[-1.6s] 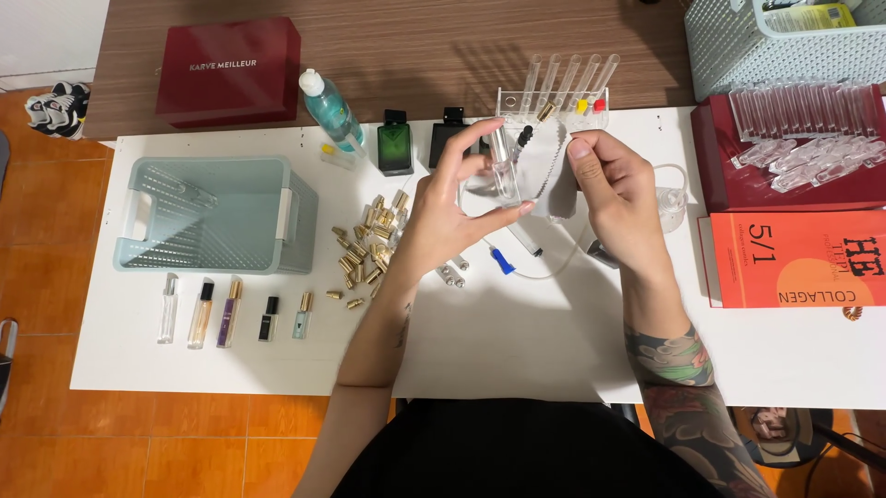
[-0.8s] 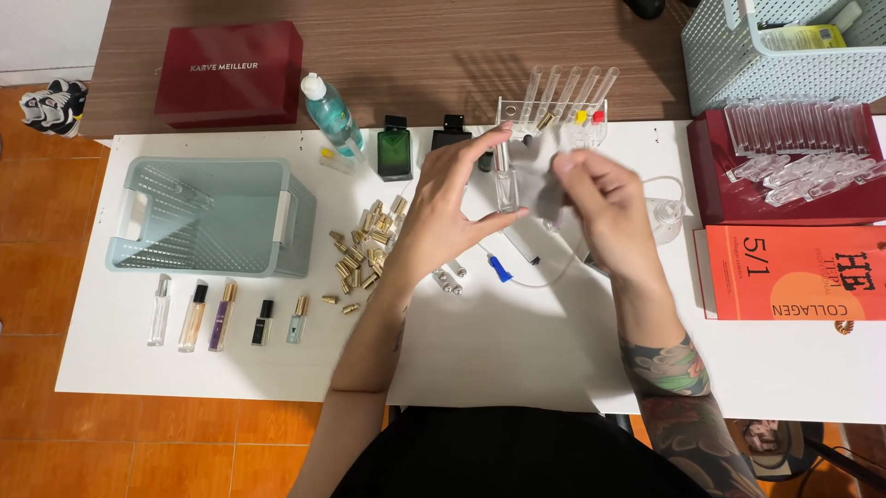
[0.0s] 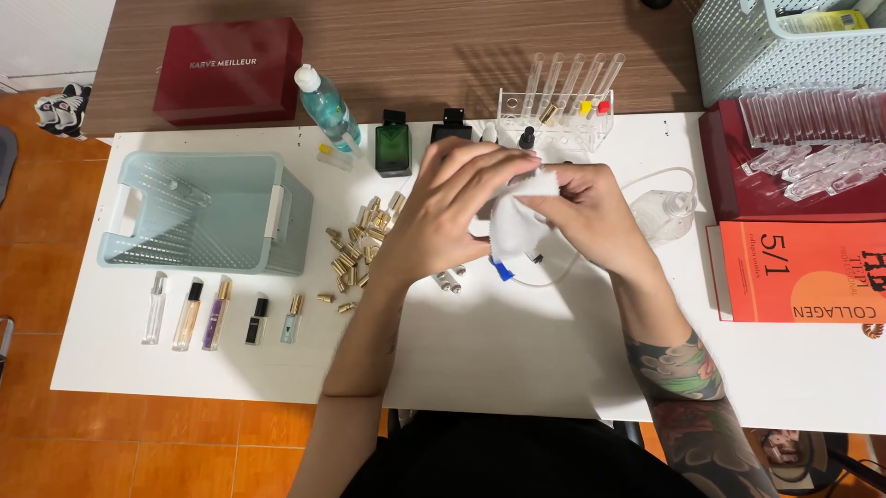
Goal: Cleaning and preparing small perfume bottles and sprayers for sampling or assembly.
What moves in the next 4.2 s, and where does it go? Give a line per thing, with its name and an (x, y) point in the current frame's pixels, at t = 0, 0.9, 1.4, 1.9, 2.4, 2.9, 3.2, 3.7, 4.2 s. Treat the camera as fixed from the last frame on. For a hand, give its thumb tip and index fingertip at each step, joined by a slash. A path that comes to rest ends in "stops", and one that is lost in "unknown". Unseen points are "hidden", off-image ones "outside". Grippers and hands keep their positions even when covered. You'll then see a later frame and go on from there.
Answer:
light gray cleaning cloth: (518, 217) (511, 216) (512, 219) (510, 220) (509, 214) (520, 195) (504, 209) (513, 219) (517, 218)
left hand: (520, 234)/(524, 157) (503, 219)/(510, 155) (503, 217)/(514, 153) (515, 225)/(514, 152) (508, 218)/(513, 148) (506, 223)/(494, 133) (484, 213)/(507, 150) (523, 229)/(504, 149) (523, 227)/(496, 149)
right hand: (523, 208)/(514, 193) (515, 219)/(509, 198) (518, 219)/(511, 198) (513, 224)/(508, 200) (511, 224)/(503, 197) (525, 209)/(515, 196) (510, 230)/(507, 203) stops

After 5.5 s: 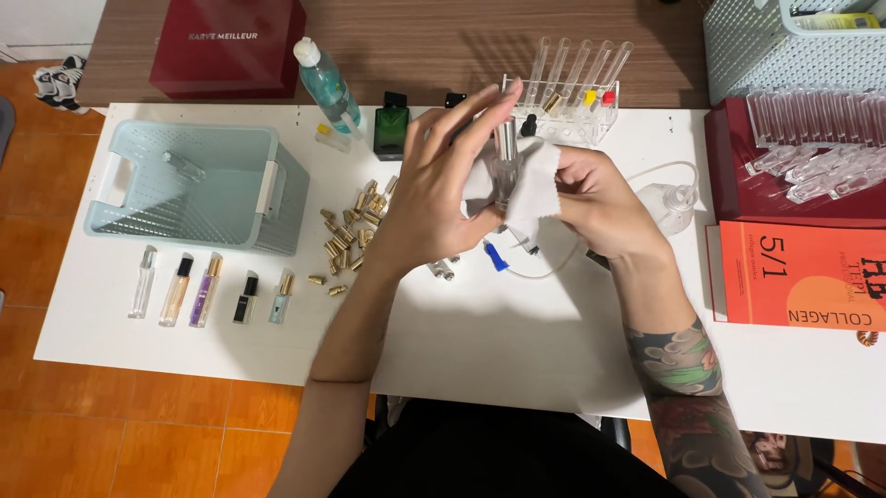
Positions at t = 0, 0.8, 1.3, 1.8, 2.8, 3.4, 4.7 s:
clear glass perfume bottle with silver cap: (505, 160) hidden hidden (517, 186) hidden (513, 179) (521, 179)
light gray cleaning cloth: (527, 187) (526, 208) (530, 199) (535, 193) (533, 194) (532, 174) (548, 141)
left hand: (511, 211)/(503, 110) (531, 251)/(531, 155) (532, 243)/(537, 149) (518, 228)/(533, 144) (528, 218)/(533, 141) (520, 218)/(516, 136) (531, 224)/(517, 134)
right hand: (528, 198)/(517, 177) (535, 197)/(522, 194) (531, 194)/(519, 183) (538, 191)/(524, 176) (538, 183)/(527, 183) (535, 160)/(538, 153) (548, 152)/(543, 141)

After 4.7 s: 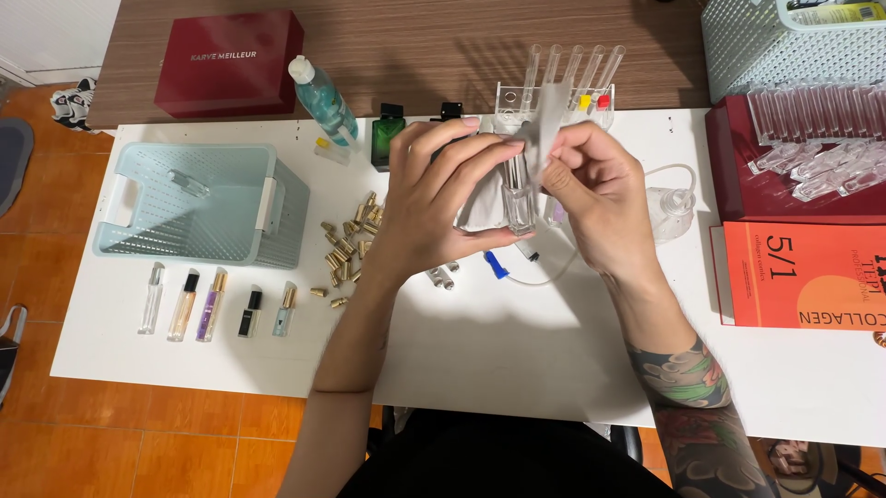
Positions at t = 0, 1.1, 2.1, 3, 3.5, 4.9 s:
clear glass perfume bottle with silver cap: (516, 191) (513, 190) (522, 211) (525, 205) (522, 202) (529, 207)
light gray cleaning cloth: (543, 152) (525, 171) (533, 189) (512, 192) stops
left hand: (529, 235)/(510, 147) (525, 234)/(511, 146) (523, 257)/(522, 167) (524, 250)/(528, 162) (528, 250)/(523, 157) (529, 253)/(531, 161)
right hand: (543, 163)/(538, 152) (528, 169)/(527, 158) (533, 194)/(518, 179) (524, 199)/(510, 179) (524, 198)/(506, 184) (528, 193)/(512, 179)

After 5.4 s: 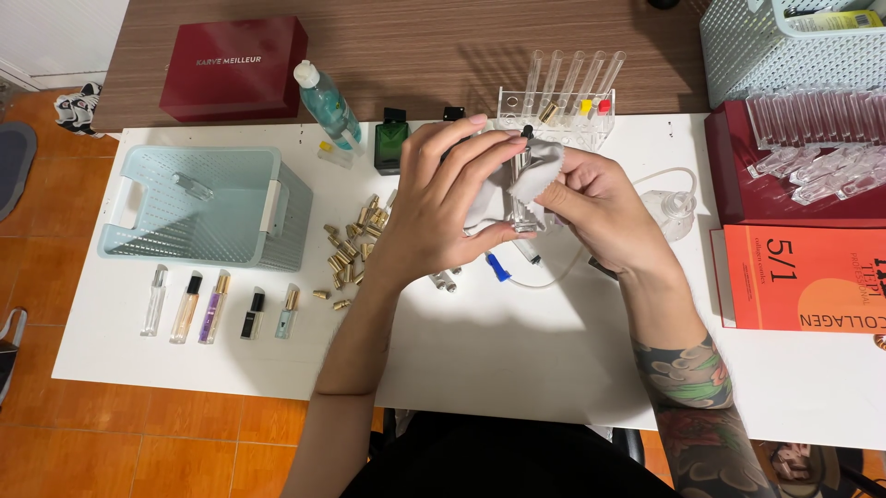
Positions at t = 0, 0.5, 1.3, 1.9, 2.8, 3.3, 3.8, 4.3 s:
clear glass perfume bottle with silver cap: (522, 190) (524, 202) (524, 198) (524, 202) (525, 194) (520, 198) (520, 204) (371, 219)
light gray cleaning cloth: (523, 180) (516, 195) (517, 189) (518, 193) (520, 193) (520, 194) (528, 186) (366, 208)
left hand: (532, 238)/(515, 143) (529, 242)/(523, 157) (532, 242)/(529, 150) (532, 244)/(527, 155) (533, 240)/(523, 150) (528, 245)/(517, 155) (516, 252)/(523, 161) (375, 268)/(369, 165)
right hand: (533, 186)/(516, 173) (526, 194)/(512, 187) (526, 190)/(511, 180) (529, 188)/(515, 188) (527, 199)/(512, 183) (528, 200)/(515, 181) (525, 201)/(518, 185) (386, 227)/(375, 201)

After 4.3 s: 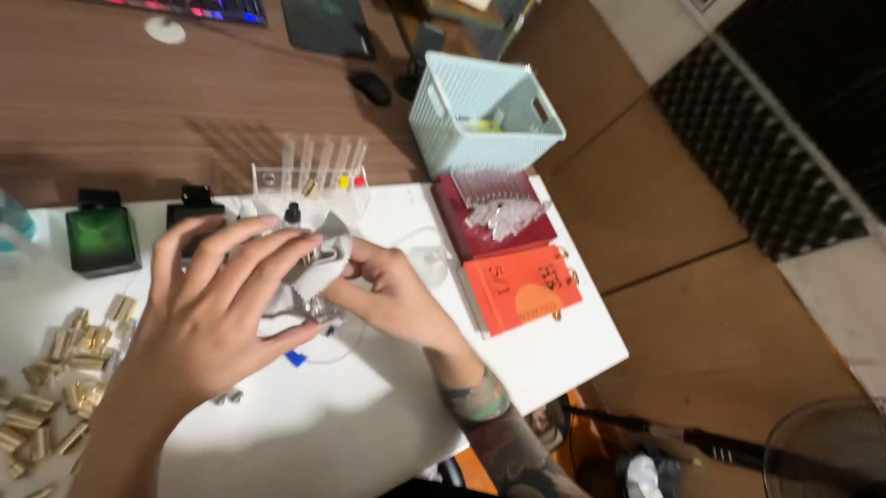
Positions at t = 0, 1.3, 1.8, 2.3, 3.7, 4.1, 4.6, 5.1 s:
clear glass perfume bottle with silver cap: (318, 284) (440, 228) (445, 219) (451, 215) (457, 242) stops
light gray cleaning cloth: (313, 268) (472, 232) (469, 218) (488, 206) (476, 233) (466, 239) (466, 232) (474, 230)
left hand: (326, 328)/(312, 237) (451, 270)/(434, 194) (456, 266)/(437, 183) (459, 255)/(445, 179) (467, 284)/(456, 203) (466, 278)/(465, 204) (467, 279)/(454, 198) (469, 276)/(449, 203)
right hand: (334, 285)/(321, 261) (506, 248)/(483, 247) (481, 232)/(463, 223) (500, 221)/(479, 202) (483, 230)/(470, 230) (470, 241)/(458, 229) (472, 237)/(459, 223) (481, 235)/(470, 229)

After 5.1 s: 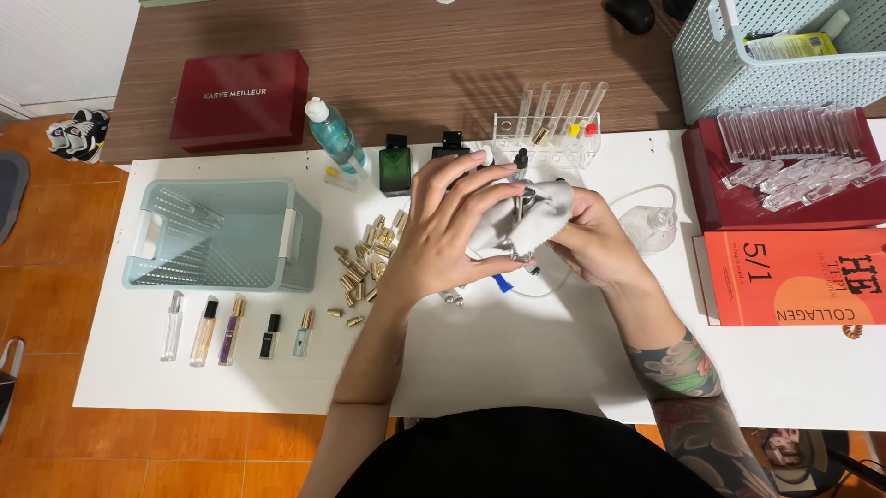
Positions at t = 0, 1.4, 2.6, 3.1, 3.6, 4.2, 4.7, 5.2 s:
clear glass perfume bottle with silver cap: (521, 224) (527, 232) (520, 233) (521, 237) (522, 244) (535, 244) (549, 234) (547, 239)
light gray cleaning cloth: (530, 219) (532, 217) (535, 225) (544, 233) stops
left hand: (527, 265)/(516, 188) (531, 266)/(524, 194) (528, 267)/(521, 192) (527, 275)/(523, 201) (526, 277)/(530, 207) (537, 276)/(536, 208) (557, 265)/(548, 196) (544, 270)/(551, 196)
right hand: (536, 224)/(526, 217) (535, 224)/(523, 217) (537, 235)/(525, 220) (545, 245)/(536, 229) (545, 244)/(536, 231) (542, 244)/(535, 223) (542, 238)/(536, 218) (551, 233)/(539, 227)

